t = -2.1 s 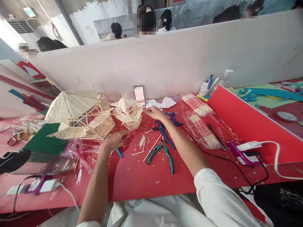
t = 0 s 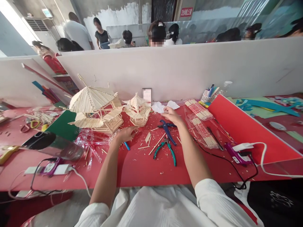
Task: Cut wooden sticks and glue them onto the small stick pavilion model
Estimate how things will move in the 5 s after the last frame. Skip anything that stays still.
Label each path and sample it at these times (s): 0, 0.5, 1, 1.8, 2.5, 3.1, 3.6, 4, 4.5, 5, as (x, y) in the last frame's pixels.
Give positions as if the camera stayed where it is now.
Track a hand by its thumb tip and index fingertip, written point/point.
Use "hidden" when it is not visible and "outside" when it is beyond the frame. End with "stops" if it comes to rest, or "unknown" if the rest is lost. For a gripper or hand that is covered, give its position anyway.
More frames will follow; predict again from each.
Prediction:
left hand: (133, 134)/(138, 132) (133, 134)/(138, 132) (132, 131)/(135, 130) (135, 123)/(135, 123) (128, 122)/(129, 120) (128, 121)/(128, 119) (128, 122)/(129, 120) (133, 123)/(134, 123) (135, 123)/(135, 123) (138, 124)/(138, 121)
right hand: (161, 114)/(164, 112) (149, 123)/(149, 123) (153, 136)/(158, 140) (153, 114)/(149, 109) (143, 114)/(143, 112) (144, 114)/(146, 112) (143, 114)/(145, 112) (147, 113)/(147, 111) (148, 114)/(147, 114) (148, 112)/(147, 111)

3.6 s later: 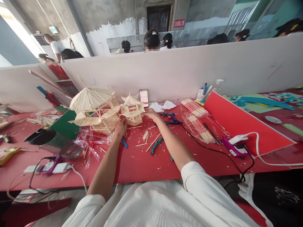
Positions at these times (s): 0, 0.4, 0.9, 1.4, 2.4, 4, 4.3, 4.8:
left hand: (127, 121)/(127, 120) (131, 123)/(132, 122) (133, 122)/(134, 122) (136, 123)/(136, 121) (136, 124)/(137, 122) (135, 123)/(135, 123) stops

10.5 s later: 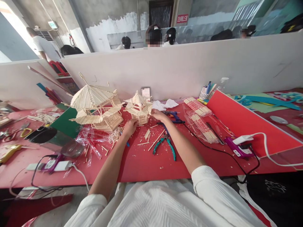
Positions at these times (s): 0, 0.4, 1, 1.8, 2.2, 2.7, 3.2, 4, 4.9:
left hand: (137, 123)/(139, 122) (138, 122)/(139, 123) (136, 122)/(137, 121) (136, 121)/(137, 121) (137, 122)/(137, 122) (137, 123)/(139, 122) (146, 126)/(146, 127) (146, 127)/(148, 126) (149, 126)/(148, 127)
right hand: (148, 113)/(147, 113) (147, 113)/(146, 113) (146, 114)/(147, 113) (146, 114)/(149, 115) (148, 114)/(150, 114) (150, 114)/(150, 114) (148, 126)/(147, 125) stops

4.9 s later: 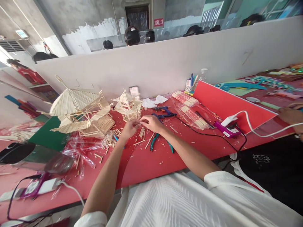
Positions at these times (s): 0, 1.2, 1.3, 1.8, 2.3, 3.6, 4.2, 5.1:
long wooden stick: (150, 141) (150, 141) (150, 141) (148, 138) (148, 121) (145, 110) (149, 114) (149, 113)
left hand: (143, 124)/(141, 125) (138, 126)/(137, 126) (138, 126)/(137, 126) (139, 126)/(138, 127) (145, 128)/(141, 128) (141, 121)/(141, 122) (149, 125)/(148, 126) (149, 125)/(148, 125)
right hand: (141, 123)/(140, 123) (159, 112)/(157, 113) (156, 117)/(155, 118) (152, 133)/(152, 134) (148, 121)/(149, 123) (175, 108)/(170, 115) (160, 120)/(159, 129) (156, 128)/(149, 131)

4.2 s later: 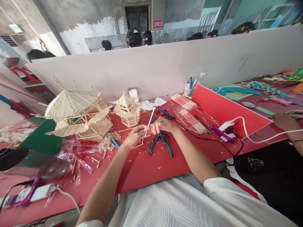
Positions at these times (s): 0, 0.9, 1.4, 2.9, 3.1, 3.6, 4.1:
long wooden stick: (150, 121) (149, 120) (150, 120) (147, 114) stops
right hand: (159, 125)/(159, 133) (155, 133)/(149, 135) (151, 126)/(148, 125) (142, 129)/(142, 126) stops

